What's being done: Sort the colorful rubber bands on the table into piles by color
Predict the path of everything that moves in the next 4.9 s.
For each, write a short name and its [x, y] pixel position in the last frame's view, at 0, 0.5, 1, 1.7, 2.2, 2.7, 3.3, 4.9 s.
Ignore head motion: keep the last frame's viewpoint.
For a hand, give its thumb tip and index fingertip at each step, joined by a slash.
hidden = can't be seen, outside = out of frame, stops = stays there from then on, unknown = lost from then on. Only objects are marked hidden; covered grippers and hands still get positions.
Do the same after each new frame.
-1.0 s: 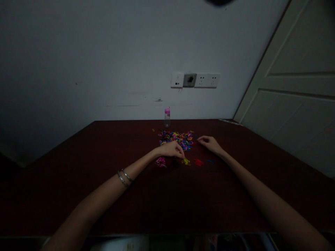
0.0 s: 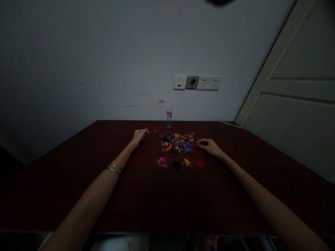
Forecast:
red rubber band: [195, 145] [195, 146] [196, 145] [197, 161] hidden hidden hidden hidden
yellow rubber band: hidden hidden hidden hidden hidden hidden [161, 141] [188, 161]
left hand: [148, 129]/[149, 133] [149, 131]/[150, 135] [149, 131]/[150, 135] [150, 133]/[151, 137] [161, 143]/[160, 143] [162, 146]/[162, 146] [160, 141]/[161, 142] [185, 160]/[189, 162]
right hand: [199, 146]/[196, 145] [198, 146]/[196, 146] [199, 144]/[198, 145] [199, 160]/[197, 159] [199, 147]/[199, 149] [200, 148]/[199, 150] [200, 149]/[199, 150] [197, 150]/[195, 150]

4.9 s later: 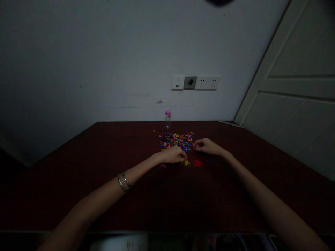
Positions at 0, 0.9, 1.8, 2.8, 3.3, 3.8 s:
blue rubber band: hidden [190, 150] [208, 160] hidden hidden hidden
left hand: [184, 160]/[187, 162] [154, 136]/[157, 134] stops
right hand: [195, 150]/[194, 150] [192, 151]/[191, 153] [212, 159]/[210, 160] [197, 144]/[193, 142] [200, 145]/[197, 142] [199, 143]/[196, 140]

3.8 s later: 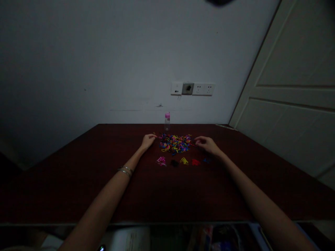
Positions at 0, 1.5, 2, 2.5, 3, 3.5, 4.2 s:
yellow rubber band: hidden hidden [163, 149] [186, 163] [186, 167] stops
left hand: [154, 139]/[157, 138] [162, 150]/[163, 151] [162, 150]/[162, 151] [183, 161]/[184, 163] [182, 150]/[181, 153] [159, 135]/[161, 139] [160, 137]/[161, 141]
right hand: [197, 144]/[195, 141] [182, 150]/[178, 150] [186, 146]/[183, 146] [189, 144]/[185, 144] [192, 146]/[188, 144] [189, 150]/[186, 148] [190, 149]/[190, 149]

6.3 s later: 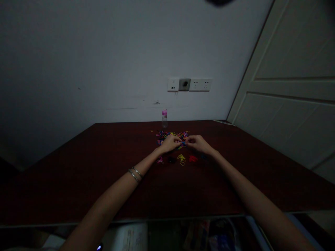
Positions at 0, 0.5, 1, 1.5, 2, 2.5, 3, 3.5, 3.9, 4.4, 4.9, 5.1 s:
light blue rubber band: [184, 142] [183, 142] [184, 143] [184, 142] [197, 145] [203, 156] stops
blue rubber band: hidden hidden hidden hidden hidden hidden [187, 144] [190, 144] [197, 146] [203, 153] hidden hidden
black rubber band: hidden hidden hidden hidden hidden hidden hidden hidden hidden [168, 146] [172, 155] hidden
left hand: [181, 143]/[182, 143] [181, 142]/[181, 145] [183, 144]/[182, 144] [180, 144]/[180, 145] [179, 141]/[179, 142] [159, 130]/[160, 135] [158, 131]/[160, 136] [159, 133]/[160, 137] [159, 132]/[160, 136] [167, 147]/[166, 147] [170, 153]/[170, 151] [169, 149]/[170, 150]
right hand: [187, 144]/[186, 145] [185, 144]/[183, 142] [185, 144]/[186, 145] [186, 142]/[187, 142] [199, 147]/[200, 147] [208, 154]/[206, 152] [188, 146]/[187, 146] [190, 144]/[190, 145] [200, 146]/[199, 147] [206, 153]/[204, 153] [201, 151]/[199, 151] [200, 150]/[198, 151]

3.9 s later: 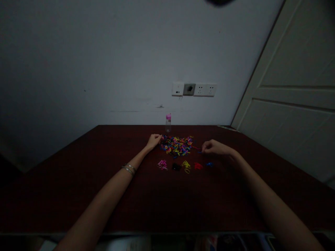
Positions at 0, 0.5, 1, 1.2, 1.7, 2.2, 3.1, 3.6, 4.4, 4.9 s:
blue rubber band: [202, 152] [208, 160] hidden hidden hidden hidden hidden hidden hidden hidden
black rubber band: hidden [172, 152] [176, 161] hidden hidden hidden hidden hidden hidden hidden
blue rubber band: hidden hidden hidden hidden [169, 143] [171, 143] [191, 155] [204, 163] stops
left hand: [162, 136]/[163, 140] [171, 152]/[170, 153] [174, 159]/[174, 156] [172, 155]/[174, 156] [168, 144]/[168, 144] [170, 144]/[170, 144] [203, 151]/[200, 153] [159, 131]/[160, 134] [156, 133]/[158, 137] [156, 133]/[158, 137]
right hand: [205, 153]/[204, 154] [212, 160]/[209, 160] [206, 158]/[203, 157] [205, 157]/[203, 158] [205, 155]/[203, 155] [205, 152]/[202, 153] [206, 147]/[204, 148] [203, 152]/[202, 152] [208, 160]/[206, 161] [203, 150]/[201, 147]

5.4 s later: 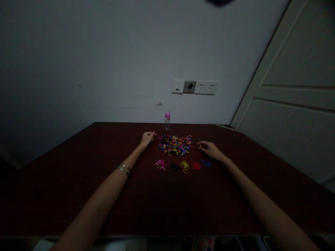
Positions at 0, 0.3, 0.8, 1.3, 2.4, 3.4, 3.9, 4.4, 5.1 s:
pink rubber band: hidden [197, 142] [163, 158] hidden hidden hidden hidden hidden hidden
blue rubber band: hidden hidden hidden hidden [161, 146] [186, 147] [203, 159] stops
left hand: [155, 132]/[156, 136] [155, 132]/[156, 136] [155, 132]/[157, 136] [157, 135]/[158, 138] [157, 147]/[159, 145] [185, 146]/[186, 146] [196, 149]/[196, 148] [153, 130]/[154, 131] [152, 130]/[153, 133]
right hand: [200, 148]/[197, 145] [199, 145]/[197, 143] [167, 158]/[162, 157] [182, 145]/[178, 146] [198, 142]/[197, 143] [198, 142]/[197, 143] [198, 142]/[197, 142] [195, 146]/[193, 141] [195, 146]/[193, 144]

